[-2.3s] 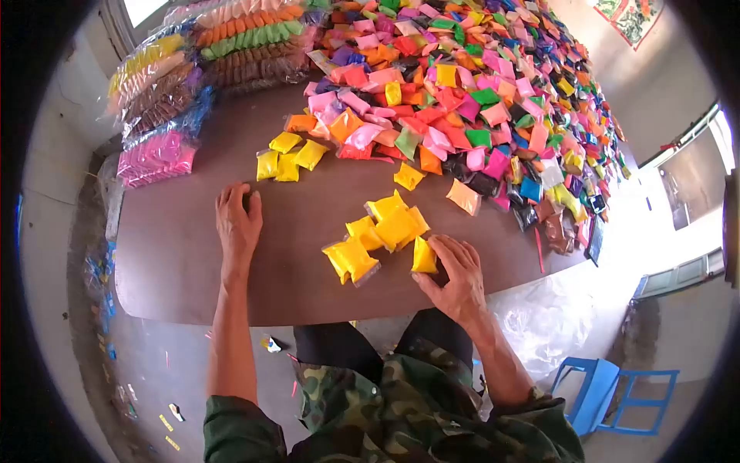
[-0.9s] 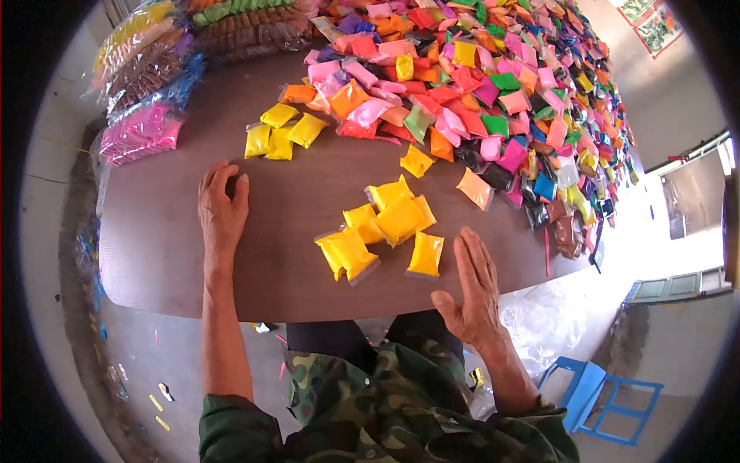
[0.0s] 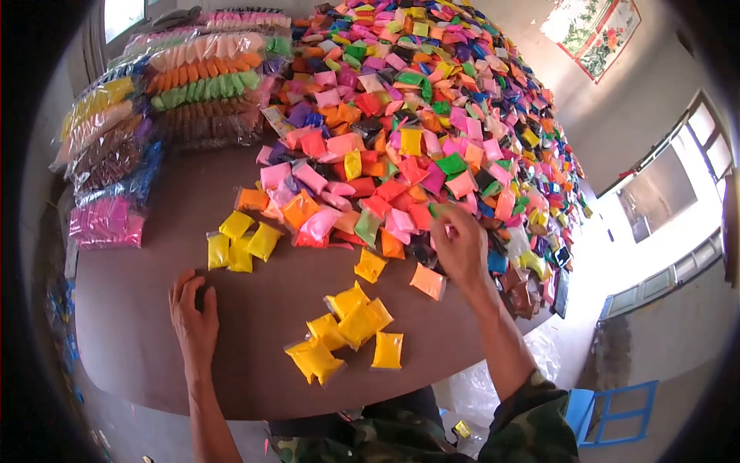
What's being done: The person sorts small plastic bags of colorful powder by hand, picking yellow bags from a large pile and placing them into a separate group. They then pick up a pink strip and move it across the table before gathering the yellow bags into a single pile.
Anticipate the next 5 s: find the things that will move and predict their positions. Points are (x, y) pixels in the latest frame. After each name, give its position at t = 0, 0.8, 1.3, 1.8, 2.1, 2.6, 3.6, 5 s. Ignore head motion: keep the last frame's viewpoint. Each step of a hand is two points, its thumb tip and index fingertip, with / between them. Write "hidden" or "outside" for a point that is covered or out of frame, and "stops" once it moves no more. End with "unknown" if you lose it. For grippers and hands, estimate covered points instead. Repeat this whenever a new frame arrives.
golden yellow powder bag: (410, 141) (408, 243) (398, 318) stops
lemon yellow powder bag: (353, 163) (353, 163) (353, 163) (356, 168) (271, 216) (245, 247) stops
golden yellow powder bag: hidden hidden hidden hidden hidden hidden (431, 156) (391, 319)
lemon yellow powder bag: hidden hidden hidden hidden hidden hidden (436, 156) (411, 294)
right hand: (432, 223)/(437, 208) (410, 255)/(412, 223) (372, 196)/(376, 179) (359, 175)/(360, 153) (279, 226)/(271, 195) (426, 166)/(427, 151) (432, 164)/(443, 142) (407, 319)/(412, 290)

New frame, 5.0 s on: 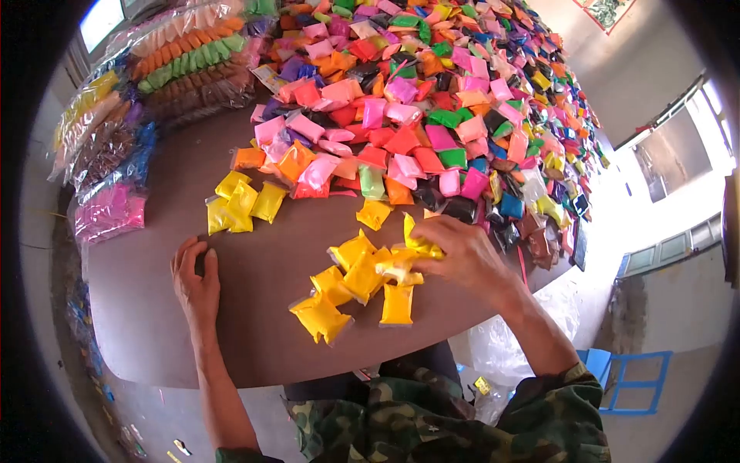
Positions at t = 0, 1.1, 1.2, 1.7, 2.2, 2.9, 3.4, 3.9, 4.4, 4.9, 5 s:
golden yellow powder bag: (399, 269) hidden hidden (389, 281) stops
lemon yellow powder bag: (419, 241) (268, 190) (271, 188) (274, 203) stops
lemon yellow powder bag: hidden hidden hidden hidden hidden (436, 73) (440, 84) (446, 90) (453, 96) (459, 102) (469, 99)
right hand: (414, 268)/(419, 235) (262, 180)/(260, 152) (271, 186)/(270, 163) (313, 183)/(311, 168) (444, 78)/(447, 70) (443, 80)/(443, 81) (448, 81)/(440, 76) (465, 80)/(458, 78) (432, 92)/(432, 87) (440, 84)/(448, 83) (452, 77)/(464, 83)

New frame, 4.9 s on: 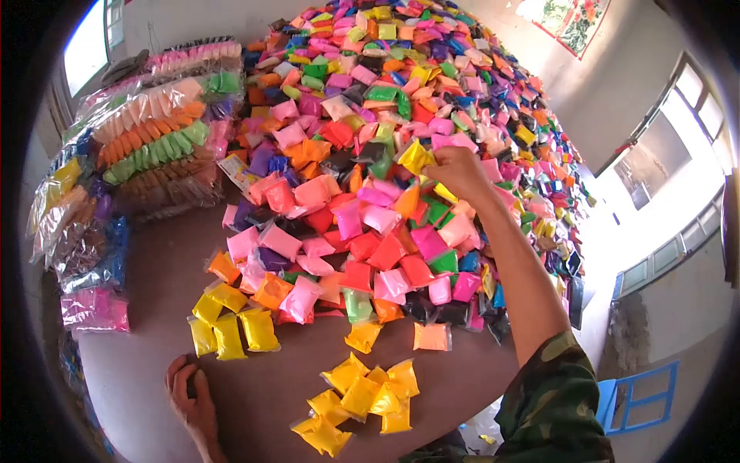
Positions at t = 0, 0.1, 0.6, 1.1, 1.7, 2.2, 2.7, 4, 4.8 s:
lemon yellow powder bag: (446, 193) (458, 193) (451, 300) (460, 376) (466, 398) (464, 403) (465, 396) (418, 320) (418, 320)
lemon yellow powder bag: (415, 157) (429, 152) (404, 246) (398, 324) (402, 347) (398, 351) (402, 339) (432, 342) (325, 318)
pale yellow powder bag: hidden (438, 177) (426, 291) (431, 364) (435, 387) (432, 392) (433, 384) (433, 314) (433, 314)
right hand: (424, 172)/(433, 168) (437, 167)/(451, 170) (422, 284)/(424, 252) (426, 362)/(417, 332) (431, 388)/(422, 360) (426, 393)/(418, 367) (429, 381)/(421, 359) (443, 372)/(429, 345) (333, 363)/(304, 332)

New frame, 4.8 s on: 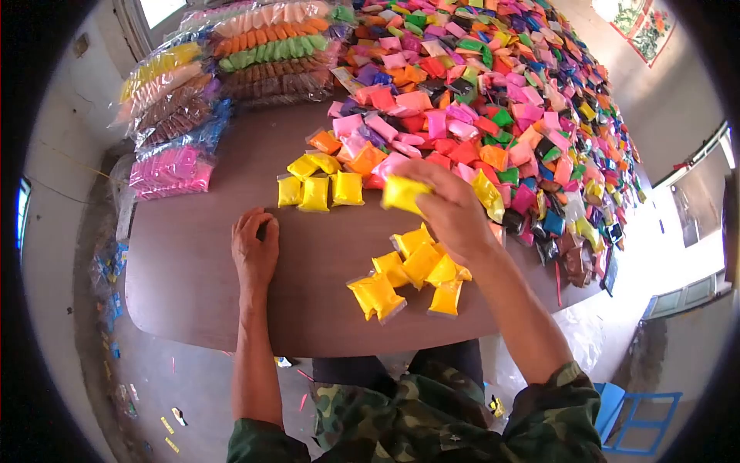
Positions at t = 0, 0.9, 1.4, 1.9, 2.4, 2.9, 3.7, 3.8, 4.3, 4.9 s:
lemon yellow powder bag: (486, 191) (480, 183) (354, 154) (329, 172) stops
lemon yellow powder bag: (405, 193) (358, 201) stops
pale yellow powder bag: (495, 208) (495, 208) (495, 208) (495, 208) (499, 195) (487, 210) (518, 166) (522, 176) stops
golden yellow powder bag: (435, 211) (435, 211) (435, 211) (435, 211) (435, 211) (435, 211) (435, 211) (435, 211) (450, 205) (409, 287)
right hand: (417, 199)/(401, 167) (481, 201)/(493, 176) (349, 176)/(364, 146) (499, 226)/(511, 213) (505, 209)/(511, 200) (503, 207)/(499, 211) (534, 177)/(538, 177) (505, 191)/(517, 184) (465, 212)/(465, 205) (426, 303)/(418, 286)

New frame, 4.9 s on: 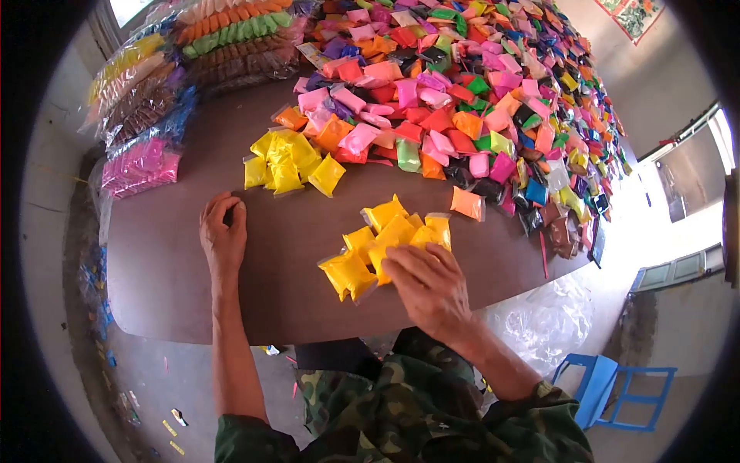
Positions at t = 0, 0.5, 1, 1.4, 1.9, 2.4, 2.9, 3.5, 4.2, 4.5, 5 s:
light peach powder bag: hidden hidden hidden hidden hidden hidden hidden hidden (432, 64) (403, 81) (400, 83)
left hand: (239, 204)/(234, 199) (241, 207)/(236, 204) (247, 211)/(241, 202) (247, 209)/(242, 200) (238, 202)/(230, 189) (476, 147)/(488, 124) (441, 63)/(456, 53) (432, 49)/(434, 34) (446, 50)/(438, 52) (421, 75)/(411, 63) (471, 109)/(481, 101)
right hand: (401, 280)/(391, 262) (456, 292)/(457, 275) (504, 267)/(507, 259) (515, 244)/(518, 236) (515, 135)/(525, 124) (508, 140)/(517, 123) stops

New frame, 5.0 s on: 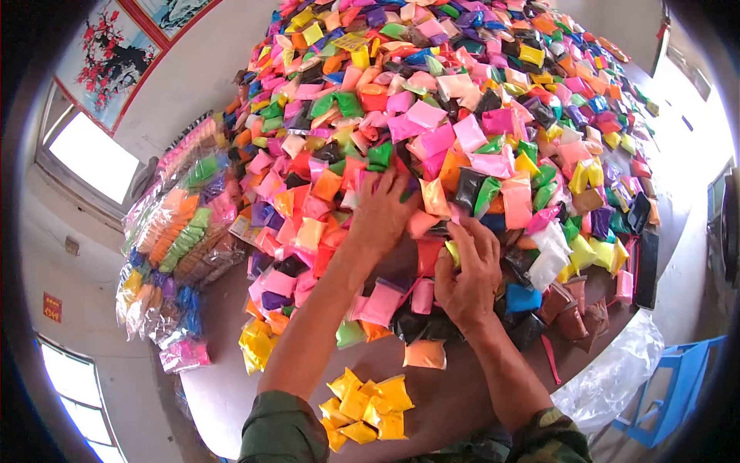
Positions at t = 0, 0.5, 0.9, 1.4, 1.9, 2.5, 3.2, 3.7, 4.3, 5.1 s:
pale yellow powder bag: hidden hidden hidden hidden hidden (342, 140) (316, 146) (262, 317) (253, 352) (289, 346)
left hand: (406, 215)/(414, 194) (340, 156)/(340, 129) (312, 173)/(303, 150) (291, 170)/(277, 174) (314, 184)/(299, 179) (397, 207)/(385, 182) (317, 155)/(306, 149) (261, 321)/(254, 299) (252, 357)/(244, 345) (283, 346)/(279, 332)

